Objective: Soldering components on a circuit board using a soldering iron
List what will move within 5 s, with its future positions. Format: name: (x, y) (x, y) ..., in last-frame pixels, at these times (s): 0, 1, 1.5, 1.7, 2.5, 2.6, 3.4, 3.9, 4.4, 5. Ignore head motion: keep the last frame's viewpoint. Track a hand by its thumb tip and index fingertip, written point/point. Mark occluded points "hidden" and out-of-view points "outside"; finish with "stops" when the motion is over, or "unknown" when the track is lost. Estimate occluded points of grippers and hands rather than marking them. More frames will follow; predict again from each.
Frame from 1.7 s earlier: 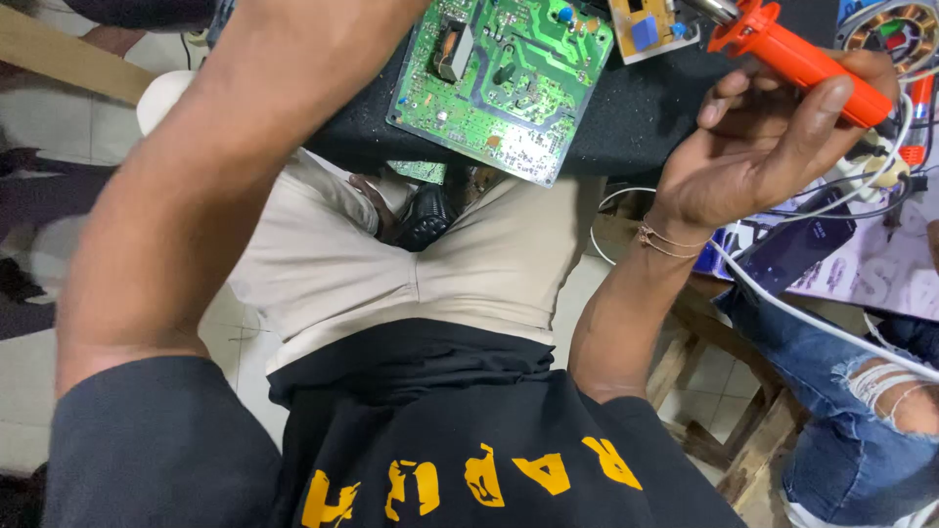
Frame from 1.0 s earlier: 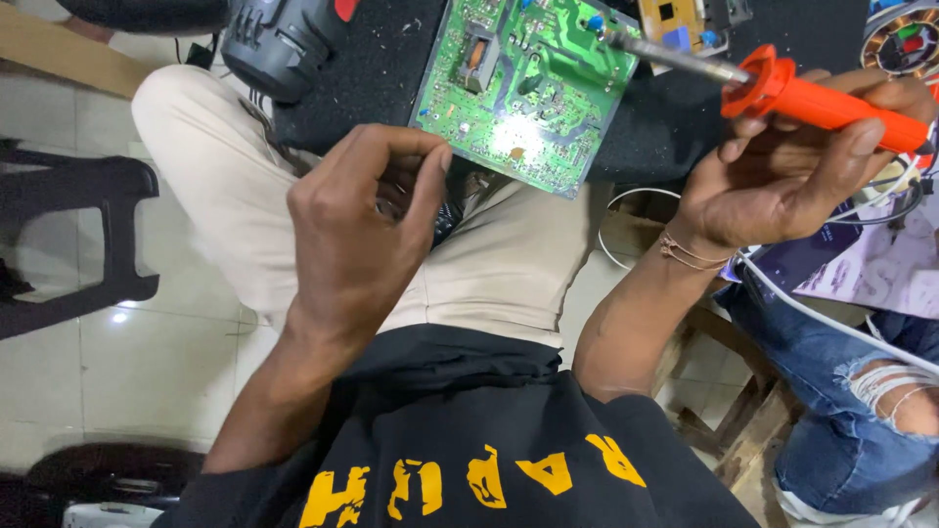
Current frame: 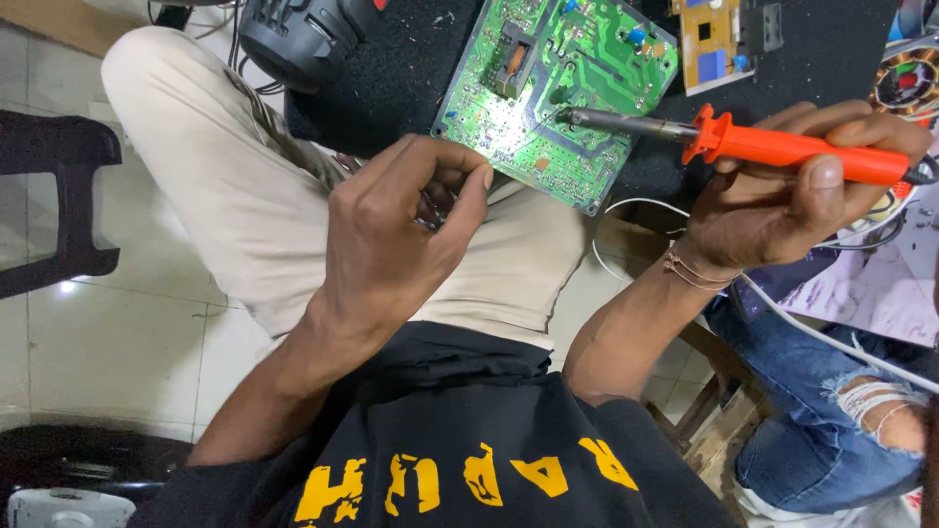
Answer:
orange soldering iron: (737, 141) (725, 141) (719, 140) (718, 142) (720, 145) stops
thin solder wire: (496, 166) (491, 160) (489, 158) (489, 158) (489, 160) (492, 160) (493, 154) (499, 151) stops
left hand: (481, 171)/(477, 177) (473, 163)/(470, 172) (472, 159)/(469, 171) (470, 156)/(468, 169) (473, 159)/(470, 166) (477, 158)/(472, 168) (479, 152)/(475, 164) (487, 149)/(480, 161) (495, 147)/(486, 164) (495, 146)/(486, 167)
right hand: (823, 155)/(831, 134) (812, 155)/(825, 136) (806, 161)/(823, 143) (805, 163)/(823, 143) (806, 165)/(818, 152) (804, 164)/(821, 151) (803, 161)/(829, 149) (802, 165)/(814, 151) (802, 163)/(820, 159) (807, 169)/(828, 160)

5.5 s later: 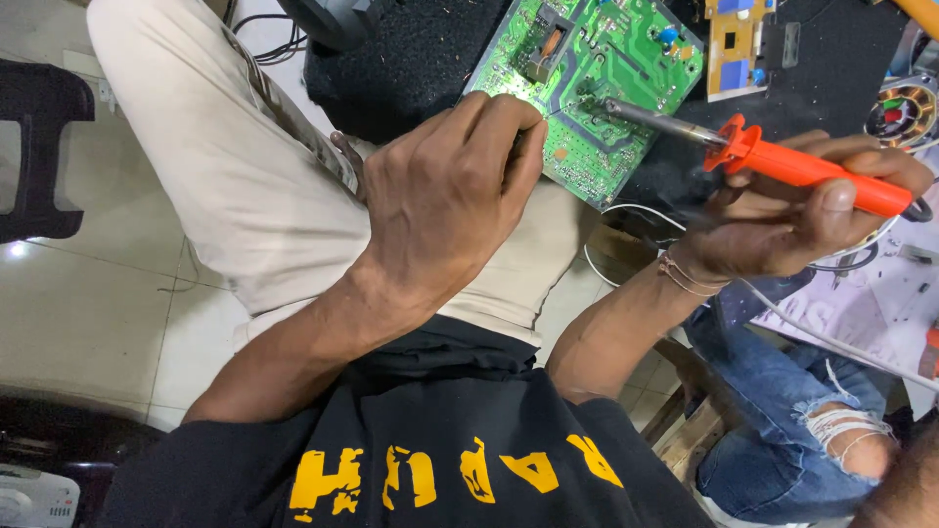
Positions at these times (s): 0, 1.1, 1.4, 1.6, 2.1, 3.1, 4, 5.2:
orange soldering iron: (756, 153) (750, 154) (742, 148) (739, 146) (739, 155) (745, 154) (736, 151) (745, 162)
left hand: (540, 115)/(522, 138) (530, 103)/(523, 134) (528, 109)/(521, 136) (522, 106)/(518, 136) (518, 102)/(517, 132) (531, 111)/(524, 134) (528, 97)/(526, 126) (532, 94)/(525, 120)
right hand: (836, 177)/(843, 178) (837, 180)/(846, 163) (831, 175)/(843, 162) (825, 175)/(840, 159) (824, 180)/(844, 172) (830, 182)/(862, 170) (819, 178)/(845, 170) (826, 186)/(839, 189)

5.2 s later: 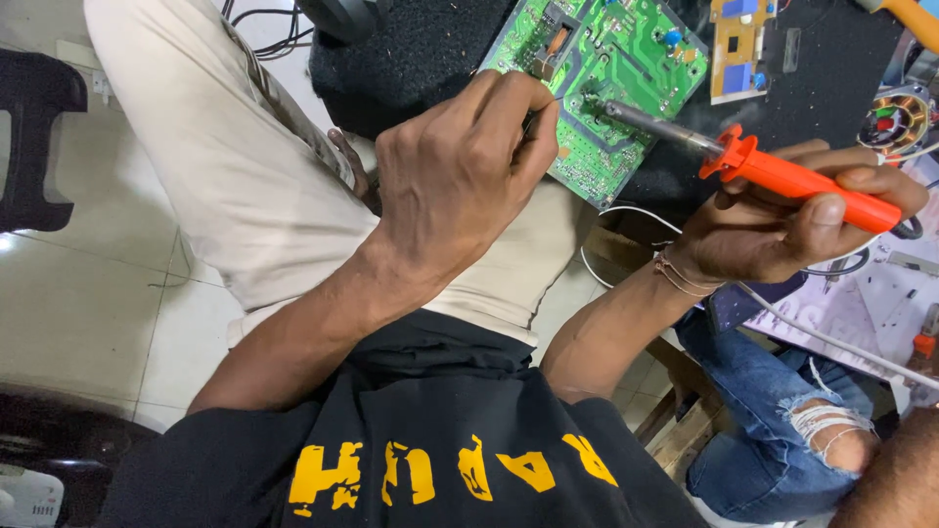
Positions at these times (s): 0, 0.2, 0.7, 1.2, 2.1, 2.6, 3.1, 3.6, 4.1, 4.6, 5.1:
right hand: (830, 187)/(841, 191) (833, 188)/(841, 197) (833, 187)/(842, 203) (831, 186)/(842, 201) (812, 182)/(856, 181) (818, 189)/(838, 190) (828, 188)/(833, 198) (828, 191)/(841, 194) (821, 189)/(840, 188) (811, 186)/(839, 183) (810, 189)/(841, 191)

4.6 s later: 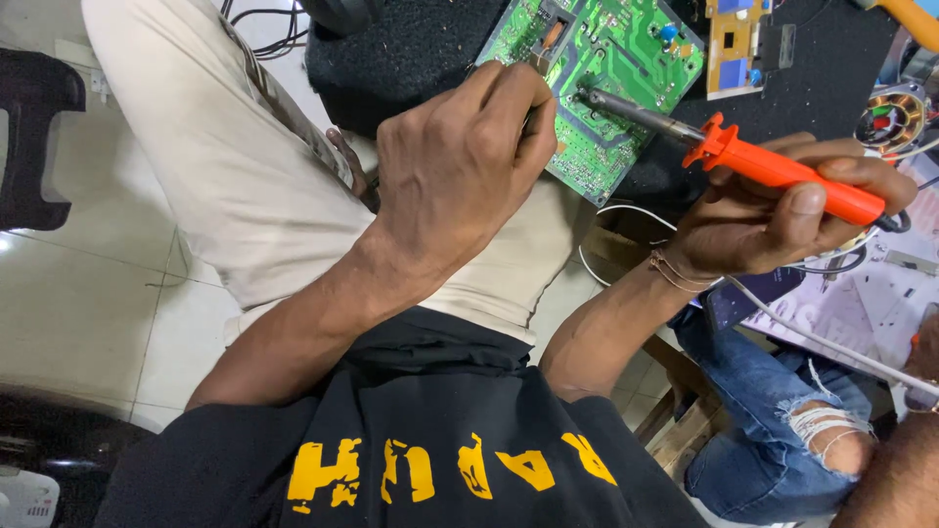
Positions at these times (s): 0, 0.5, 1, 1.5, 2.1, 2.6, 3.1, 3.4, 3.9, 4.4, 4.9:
orange soldering iron: (735, 153) (733, 157) (738, 158) (749, 161) (751, 160) (753, 160) (752, 161) stops
left hand: (535, 89)/(529, 114) (537, 87)/(525, 113) (542, 86)/(529, 108) (549, 93)/(534, 115) (547, 90)/(532, 107) (548, 85)/(534, 110) (548, 88)/(533, 113) (545, 85)/(532, 110) (549, 88)/(536, 110) (553, 100)/(544, 100) (547, 91)/(530, 107)
right hand: (808, 179)/(836, 177) (808, 182)/(838, 184) (815, 184)/(832, 184) (829, 195)/(843, 191) (830, 190)/(840, 193) (831, 188)/(841, 195) (832, 189)/(846, 195) (829, 190)/(840, 193) stops

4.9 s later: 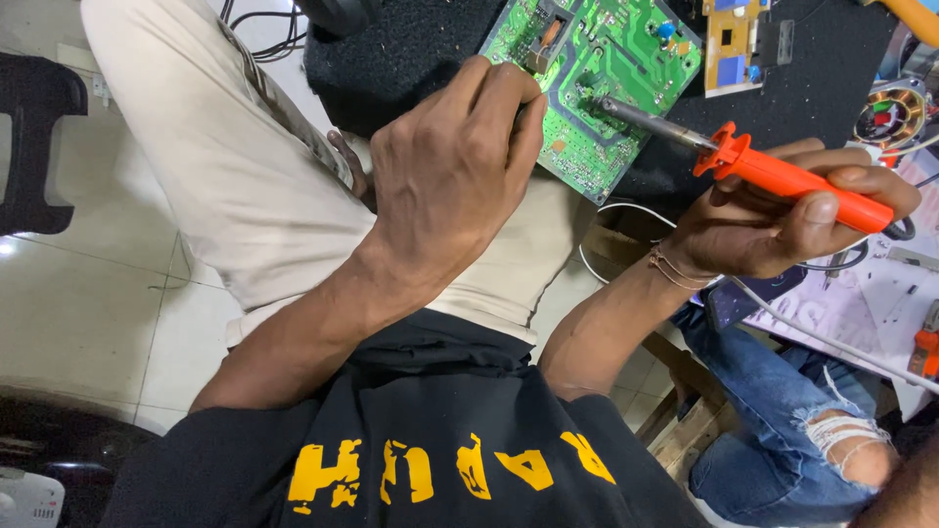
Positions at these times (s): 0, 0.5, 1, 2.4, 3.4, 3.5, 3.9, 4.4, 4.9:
orange soldering iron: (744, 163) (747, 160) (748, 159) (782, 145) (779, 150) (780, 151) (779, 153) (780, 151) (773, 149)
thin solder wire: (549, 94) (550, 95) (543, 95) (586, 108) (585, 103) (585, 103) (580, 98) (582, 96) (581, 104)
left hand: (543, 91)/(526, 108) (539, 93)/(519, 111) (530, 97)/(509, 112) (573, 107)/(553, 134) (574, 103)/(556, 129) (573, 103)/(556, 129) (564, 97)/(549, 123) (568, 94)/(551, 123) (562, 106)/(549, 134)
right hand: (824, 188)/(834, 189) (827, 185)/(837, 186) (829, 184)/(837, 184) (863, 175)/(870, 163) (864, 181)/(863, 173) (868, 182)/(866, 174) (860, 186)/(865, 175) stops

